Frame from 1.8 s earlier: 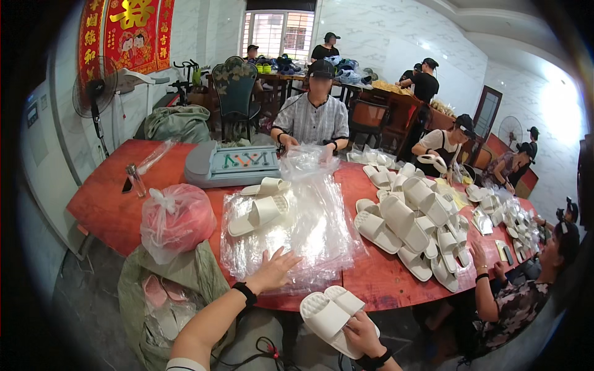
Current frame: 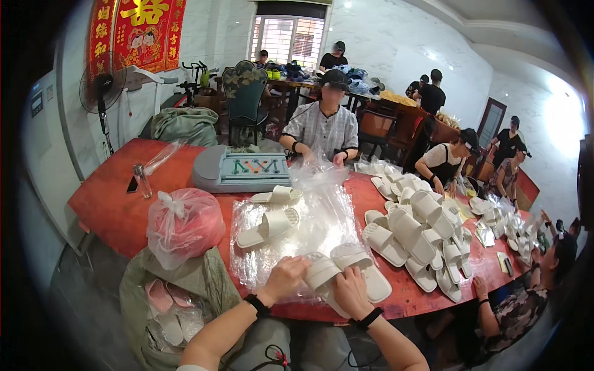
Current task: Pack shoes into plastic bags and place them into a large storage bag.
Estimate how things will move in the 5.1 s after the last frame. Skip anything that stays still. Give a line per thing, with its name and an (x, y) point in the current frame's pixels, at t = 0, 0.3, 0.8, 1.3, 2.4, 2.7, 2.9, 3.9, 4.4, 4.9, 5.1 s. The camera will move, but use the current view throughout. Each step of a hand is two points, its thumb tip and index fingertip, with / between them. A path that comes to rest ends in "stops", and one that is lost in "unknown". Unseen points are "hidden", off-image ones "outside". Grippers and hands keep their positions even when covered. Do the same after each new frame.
pair of white slippers: (346, 278) (340, 278) (337, 273) (332, 266) (330, 262) (322, 262) (325, 263) (324, 262) (334, 289) (341, 294) (339, 295)
clear plastic bag: (317, 243) (318, 242) (323, 248) (336, 273) (341, 278) (332, 278) (334, 279) (328, 277) (332, 303) (338, 310) (337, 315)
single white slipper: (269, 228) (269, 228) (269, 228) (269, 228) (269, 228) (259, 227) (273, 220) (283, 225) stops
left hand: (303, 270)/(308, 261) (297, 270)/(307, 256) (311, 266)/(320, 250) (336, 303)/(356, 292) (295, 255)/(289, 250) (265, 235)/(265, 228) (268, 226)/(271, 221) (321, 294)/(316, 279) (314, 337)/(327, 316) (312, 342)/(329, 317) (309, 340)/(327, 316)
right hand: (335, 283)/(337, 280) (331, 280)/(334, 277) (331, 276)/(333, 273) (329, 278)/(331, 265) (330, 272)/(332, 266) (324, 272)/(326, 267) (325, 273)/(325, 267) (319, 275)/(323, 267) (330, 296)/(334, 289) (348, 347)/(345, 335) (376, 359)/(370, 359)

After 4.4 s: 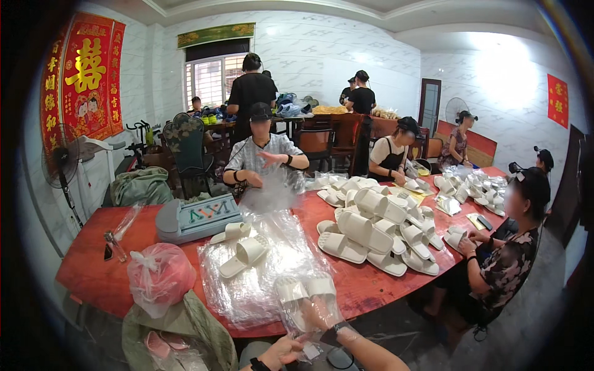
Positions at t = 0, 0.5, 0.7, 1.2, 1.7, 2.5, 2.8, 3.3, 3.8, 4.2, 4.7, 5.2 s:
pair of white slippers: (307, 301) (307, 302) (306, 304) (308, 304) (311, 302) (304, 328) (301, 320) (290, 337) (283, 355) (246, 362) outside (131, 360)
clear plastic bag: (309, 313) (310, 317) (310, 322) (310, 318) (312, 317) (305, 326) (300, 319) (283, 335) (276, 350) (243, 361) outside (128, 361)
left hand: (303, 348)/(309, 327) (299, 352)/(307, 326) (295, 350)/(305, 326) (293, 342)/(303, 320) (283, 339)/(299, 316) (272, 332)/(281, 316) (265, 327)/(271, 322) (270, 355)/(273, 349) (262, 368)/(270, 364) outside/(239, 367) outside outside
right hand: (305, 309)/(307, 301) (332, 347)/(326, 338) (366, 351)/(362, 353) (349, 320)/(334, 328) (345, 328)/(333, 327) (347, 324)/(346, 315) (347, 314)/(351, 309) (322, 347)/(324, 347) outside outside outside outside/(233, 366)

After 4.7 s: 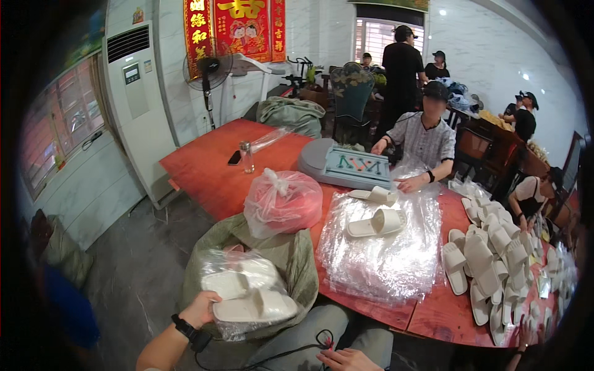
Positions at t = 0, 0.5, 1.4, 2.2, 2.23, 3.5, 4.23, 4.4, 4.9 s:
pair of white slippers: (249, 297) (206, 259) (271, 299) (263, 294) (270, 293) (261, 306) hidden hidden hidden
clear plastic bag: (245, 293) (201, 259) (271, 297) (262, 292) (270, 290) (259, 305) hidden hidden hidden
large green woven sack: (252, 283) (252, 283) (245, 272) (254, 262) (265, 259) (243, 283) (291, 274) stops
left hand: (219, 298)/(229, 293) (200, 277)/(203, 271) (265, 296)/(263, 297) (260, 297)/(264, 289) (260, 298)/(265, 290) (205, 290)/(192, 280) (269, 275)/(273, 272) (314, 309)/(321, 302) (317, 329)/(331, 318)
right hand: (333, 368)/(325, 356) (315, 331)/(301, 314) (290, 326)/(288, 325) (287, 327)/(284, 323) (289, 326)/(287, 322) (305, 341)/(301, 333) (331, 329)/(323, 311) (357, 324)/(354, 308) (450, 311)/(456, 301)

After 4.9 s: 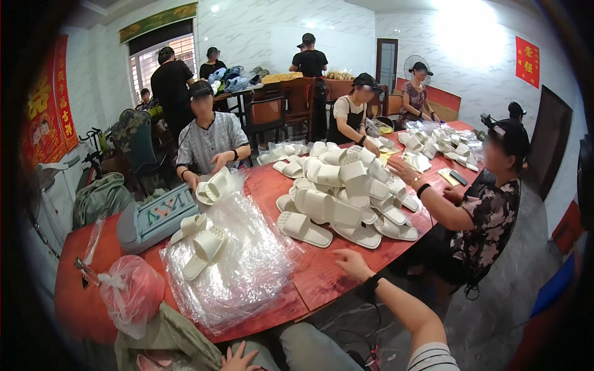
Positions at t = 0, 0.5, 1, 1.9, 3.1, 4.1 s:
pair of white slippers: (356, 184) (356, 184) (367, 176) (334, 271) (330, 283) (291, 305)
right hand: (335, 262)/(332, 251) (356, 205)/(353, 195) (376, 183)/(376, 175) (332, 276)/(328, 271) (337, 284)/(338, 283) (303, 305)/(297, 301)

